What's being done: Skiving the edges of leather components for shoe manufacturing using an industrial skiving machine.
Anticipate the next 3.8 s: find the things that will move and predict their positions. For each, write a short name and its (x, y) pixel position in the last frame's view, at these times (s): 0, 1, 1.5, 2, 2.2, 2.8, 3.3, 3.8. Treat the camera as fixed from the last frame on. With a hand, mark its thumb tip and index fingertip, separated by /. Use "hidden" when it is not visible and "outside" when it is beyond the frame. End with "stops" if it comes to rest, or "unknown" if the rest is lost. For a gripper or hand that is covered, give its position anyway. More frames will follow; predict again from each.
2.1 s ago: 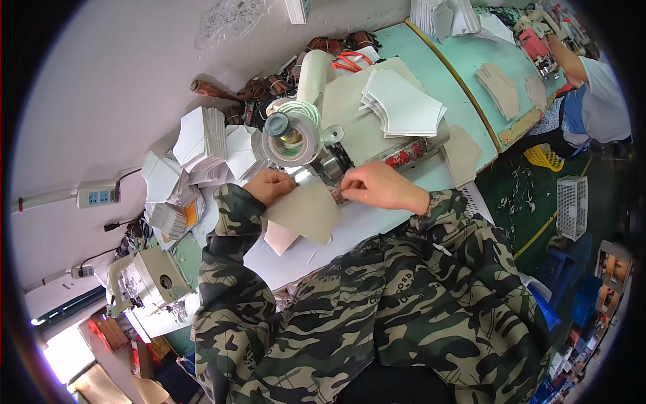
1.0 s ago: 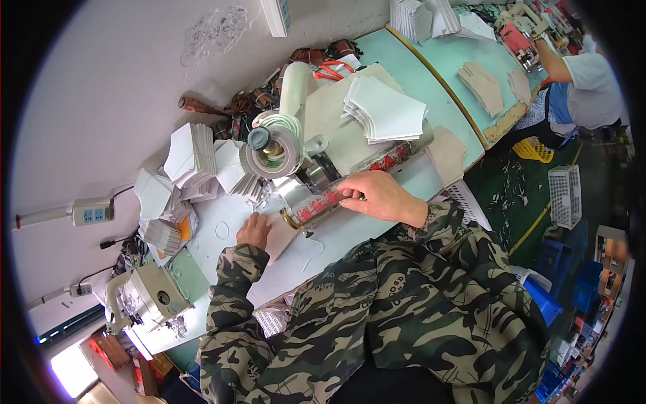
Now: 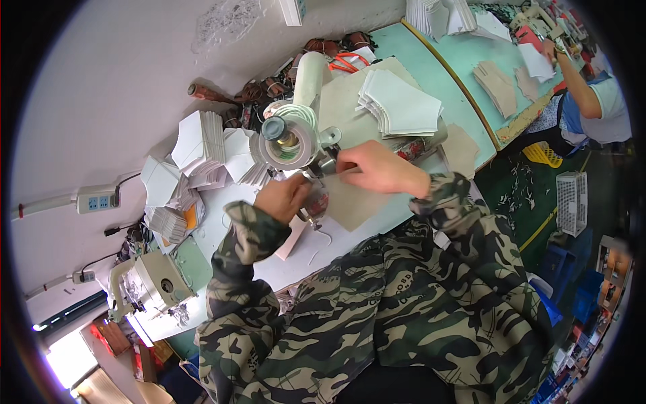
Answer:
beige leather shoe panel: (353, 198) (330, 197) (406, 105) (406, 105) (406, 105) (406, 105) (406, 105) hidden
beige leather shoe panel: (291, 238) (291, 238) (290, 230) (304, 221) (311, 220) (315, 225) (359, 180) (407, 104)
beige leather shoe panel: hidden hidden hidden (276, 250) (276, 250) (276, 250) (276, 250) (285, 234)
left hand: (304, 188)/(303, 183) (310, 175)/(312, 165) (282, 222)/(276, 214) (297, 195)/(294, 194) (304, 189)/(301, 190) (302, 201)/(301, 209) (305, 175)/(306, 170) (277, 224)/(270, 214)
right hand: (346, 182)/(345, 171) (350, 176)/(343, 156) (372, 173)/(371, 154) (346, 189)/(343, 175) (347, 183)/(344, 167) (347, 220)/(350, 216) (361, 164)/(350, 147) (351, 200)/(350, 185)

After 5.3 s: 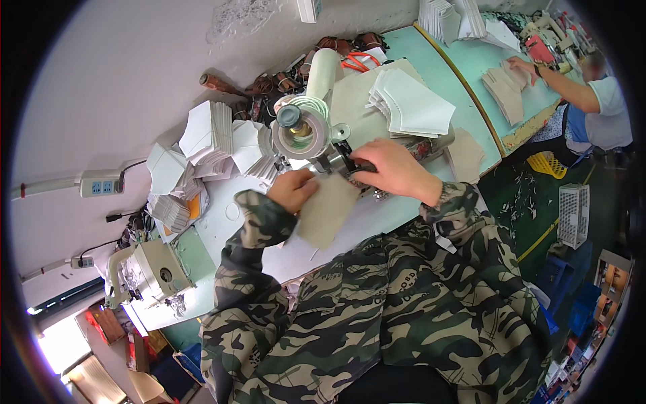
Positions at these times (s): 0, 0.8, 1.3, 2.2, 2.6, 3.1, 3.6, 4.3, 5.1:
beige leather shoe panel: (326, 210) (309, 208) (418, 103) (418, 103) (418, 103) (418, 103) (418, 103) hidden hidden
beige leather shoe panel: hidden (281, 222) (281, 222) (281, 221) (277, 222) (315, 212) (348, 207) (412, 98) (419, 103)
beige leather shoe panel: hidden hidden hidden hidden hidden (272, 242) (272, 242) (272, 242) (314, 213)
left hand: (315, 184)/(315, 186) (296, 181)/(296, 188) (276, 210)/(268, 198) (272, 212)/(270, 207) (268, 205)/(263, 202) (310, 182)/(305, 185) (322, 201)/(325, 210) (281, 184)/(274, 177) (300, 186)/(299, 192)
right hand: (359, 176)/(357, 158) (353, 189)/(351, 178) (414, 124)/(412, 112) (367, 193)/(364, 180) (366, 196)/(364, 182) (356, 184)/(353, 163) (350, 180)/(351, 179) (391, 145)/(382, 128) (360, 183)/(359, 170)

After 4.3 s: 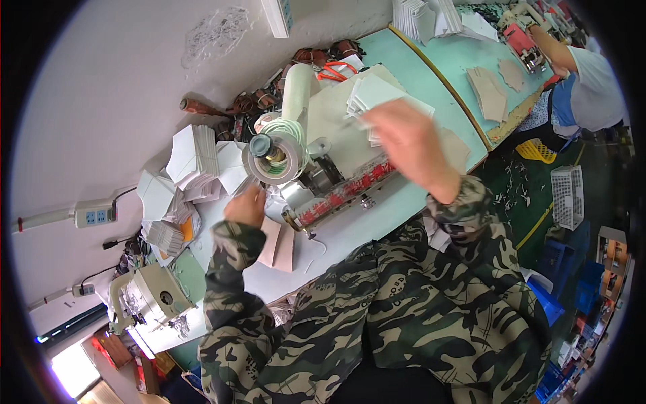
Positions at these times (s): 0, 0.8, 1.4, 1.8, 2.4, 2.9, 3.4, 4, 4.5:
beige leather shoe panel: (270, 240) (304, 226) (335, 220) (297, 222) (384, 91) (402, 111) stops
beige leather shoe panel: hidden hidden (296, 253) (296, 253) (295, 243) (287, 256) (303, 225) (315, 232) (296, 219)
left hand: (269, 200)/(262, 193) (288, 201)/(288, 206) (310, 221)/(316, 229) (284, 198)/(283, 205) (279, 234)/(269, 226) (275, 241)/(274, 249) (289, 201)/(290, 212) (299, 214)/(301, 222) (291, 187)/(293, 183)
right hand: (374, 154)/(363, 137) (346, 194)/(344, 181) (340, 196)/(342, 192) (340, 201)/(337, 189) (402, 120)/(400, 105) (352, 211)/(350, 197) (344, 192)/(341, 178) (334, 204)/(337, 202) (342, 195)/(341, 186)

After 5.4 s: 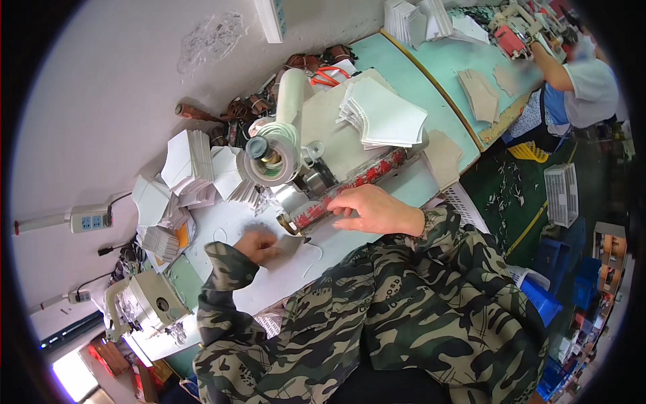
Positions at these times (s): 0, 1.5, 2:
beige leather shoe panel: (281, 248) (289, 227) (318, 215)
left hand: (276, 254)/(277, 248) (280, 200)/(281, 205) (300, 188)/(291, 186)
right hand: (339, 228)/(333, 211) (331, 201)/(331, 193) (344, 171)/(333, 141)

